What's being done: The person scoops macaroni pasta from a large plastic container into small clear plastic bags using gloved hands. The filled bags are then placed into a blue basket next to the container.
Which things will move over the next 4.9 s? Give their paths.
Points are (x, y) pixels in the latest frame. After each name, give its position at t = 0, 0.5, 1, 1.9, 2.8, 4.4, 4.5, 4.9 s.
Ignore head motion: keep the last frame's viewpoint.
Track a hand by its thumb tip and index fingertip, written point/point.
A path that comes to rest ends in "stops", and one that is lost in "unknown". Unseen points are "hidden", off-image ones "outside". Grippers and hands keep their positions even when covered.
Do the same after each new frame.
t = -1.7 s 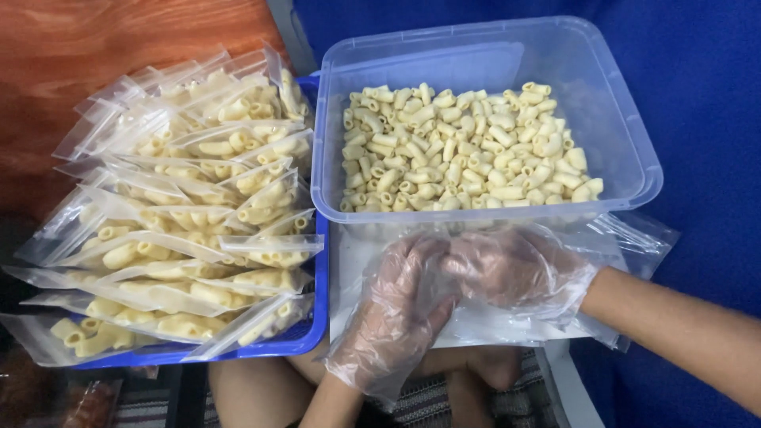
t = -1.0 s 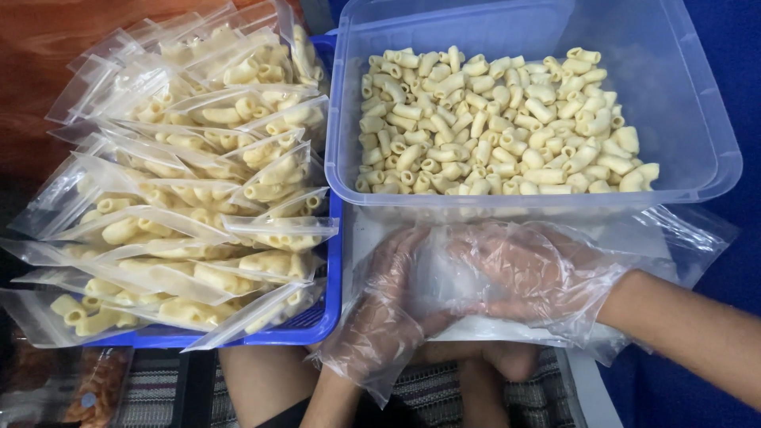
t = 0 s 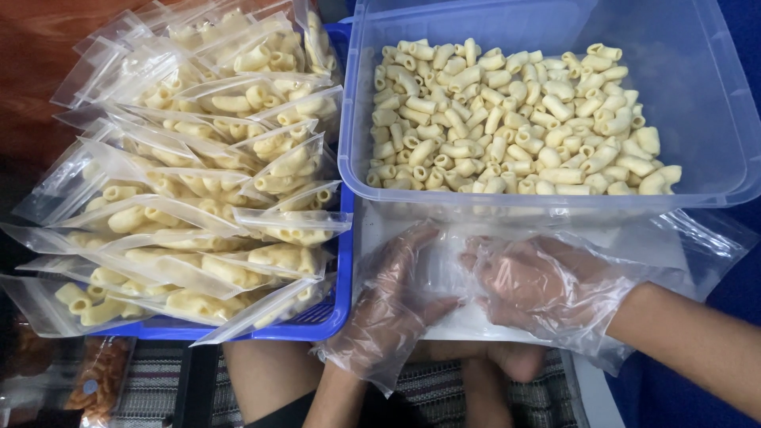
small clear zip bag: (449, 271) (449, 271) (449, 271) (440, 273) (448, 264) (559, 63) (559, 63) (568, 66)
left hand: (455, 301)/(433, 230) (453, 297)/(431, 235) (449, 302)/(427, 234) (449, 271)/(427, 234) (451, 275)/(437, 240) (498, 65)/(537, 68) (455, 97)/(529, 89) (561, 37)/(555, 35)
right hand: (501, 292)/(472, 259) (540, 325)/(512, 357) (488, 309)/(476, 293) (464, 296)/(439, 236) (496, 279)/(494, 248) outside (579, 2)/outside (527, 136)/(587, 1)

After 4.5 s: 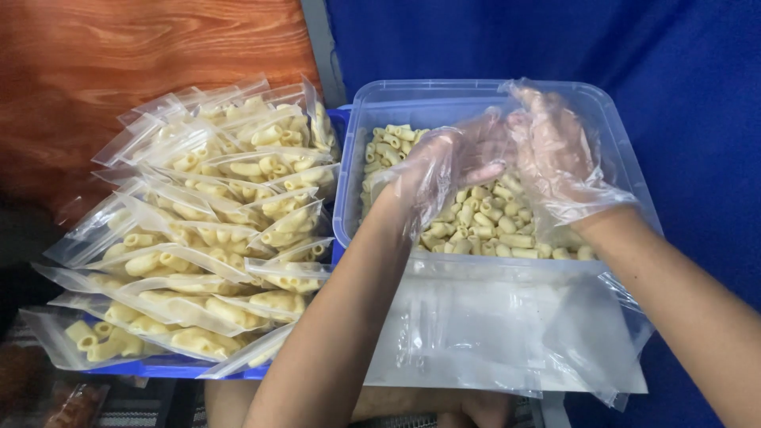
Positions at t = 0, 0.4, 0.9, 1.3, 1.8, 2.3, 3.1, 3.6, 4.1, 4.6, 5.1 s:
small clear zip bag: (502, 143) (503, 147) (507, 158) (510, 152) (511, 155) (510, 154) (512, 154) (509, 152) (487, 142) (486, 136) (457, 133)
left hand: (432, 160)/(490, 158) (508, 123)/(506, 120) (512, 151)/(516, 150) (519, 152)/(525, 145) (516, 160)/(524, 146) (504, 183)/(516, 153) (502, 163)/(502, 175) (509, 172)/(513, 167) (405, 181)/(479, 138) (485, 124)/(479, 131) (472, 155)/(478, 170)
right hand: (519, 100)/(507, 88) (489, 194)/(528, 98) (473, 228)/(526, 81) (473, 207)/(499, 123) (471, 203)/(503, 125) (476, 216)/(500, 128) (497, 186)/(501, 108) (522, 178)/(510, 107) (509, 160)/(507, 170) (519, 149)/(524, 158) (505, 172)/(529, 164)

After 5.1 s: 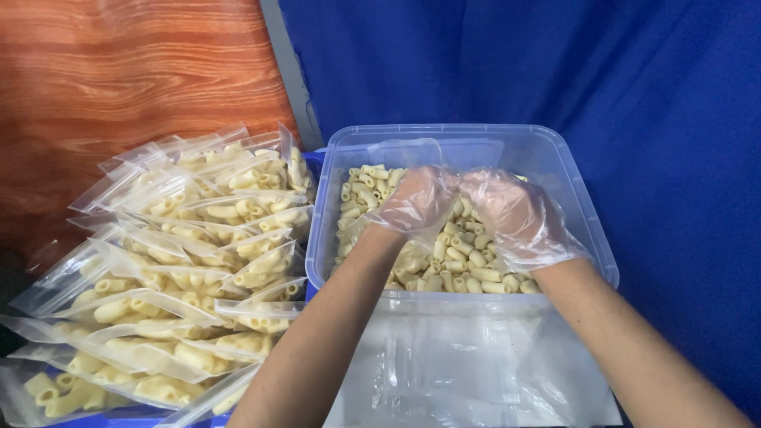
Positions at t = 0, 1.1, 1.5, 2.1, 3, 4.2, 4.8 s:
small clear zip bag: (428, 166) (428, 161) (438, 149) (447, 186) (451, 185) (455, 182) (455, 176)
handful of macaroni: hidden hidden hidden hidden (493, 151) (470, 179) (453, 185)
left hand: (443, 186)/(449, 199) (475, 222)/(480, 208) (470, 230)/(461, 200) (459, 202)/(460, 174) (469, 215)/(459, 172) (473, 208)/(468, 153) (475, 201)/(466, 140)
right hand: (476, 201)/(498, 193) (447, 219)/(445, 186) (448, 223)/(443, 166) (472, 188)/(474, 169) (484, 160)/(477, 144) (464, 189)/(464, 186) (470, 248)/(467, 219)

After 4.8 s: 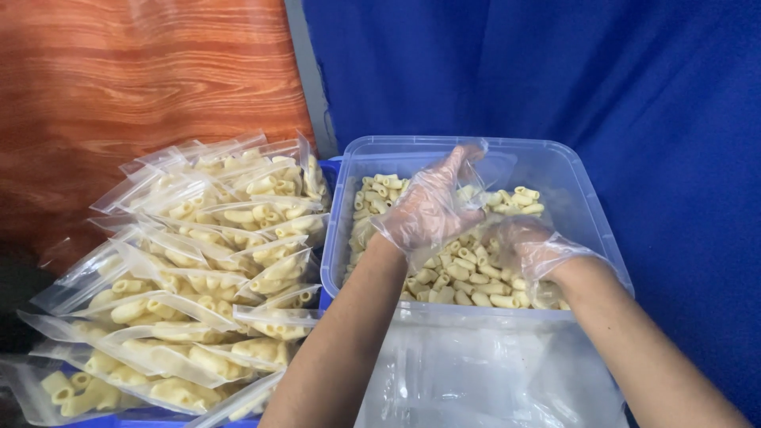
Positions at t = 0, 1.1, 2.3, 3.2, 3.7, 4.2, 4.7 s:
small clear zip bag: (470, 188) (474, 199) (493, 215) (488, 208) (483, 200) (482, 201) (512, 188)
handful of macaroni: (467, 197) (471, 206) (496, 215) (484, 207) (478, 200) (475, 216) (505, 207)
handful of macaroni: hidden (496, 178) (515, 206) hidden hidden hidden hidden
left hand: (489, 214)/(481, 153) (489, 228)/(479, 176) (506, 250)/(503, 198) (481, 173)/(488, 182) (485, 166)/(487, 169) (479, 183)/(495, 184) (508, 194)/(498, 186)
right hand: (480, 260)/(477, 231) (493, 194)/(488, 172) (520, 162)/(524, 127) (490, 184)/(498, 176) (495, 180)/(496, 178) (482, 214)/(482, 192) (510, 169)/(521, 161)

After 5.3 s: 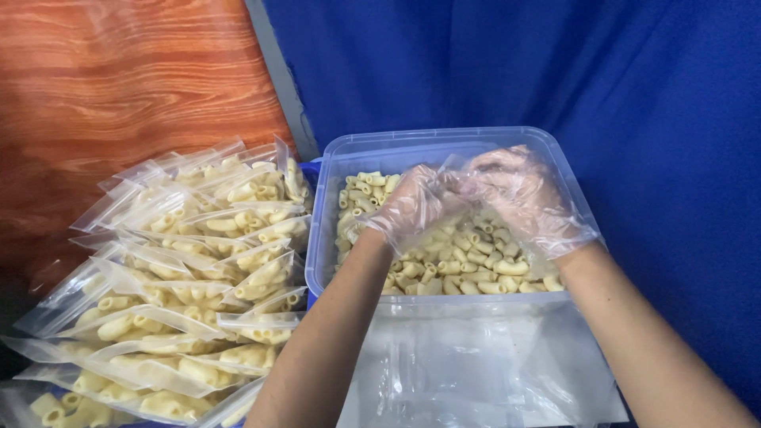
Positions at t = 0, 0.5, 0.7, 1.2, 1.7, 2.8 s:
small clear zip bag: (461, 200) (467, 198) (471, 195) (479, 182) (481, 184) (465, 177)
handful of macaroni: (458, 224) (460, 223) (463, 220) (473, 205) (475, 206) (462, 191)
left hand: (453, 200)/(460, 183) (464, 184)/(473, 187) (464, 186)/(470, 184) (465, 191)/(457, 169) (479, 198)/(453, 141) (484, 196)/(473, 124)
right hand: (478, 181)/(469, 171) (472, 168)/(478, 158) (478, 167)/(483, 157) (490, 154)/(496, 150) (488, 151)/(491, 150) (485, 219)/(486, 203)

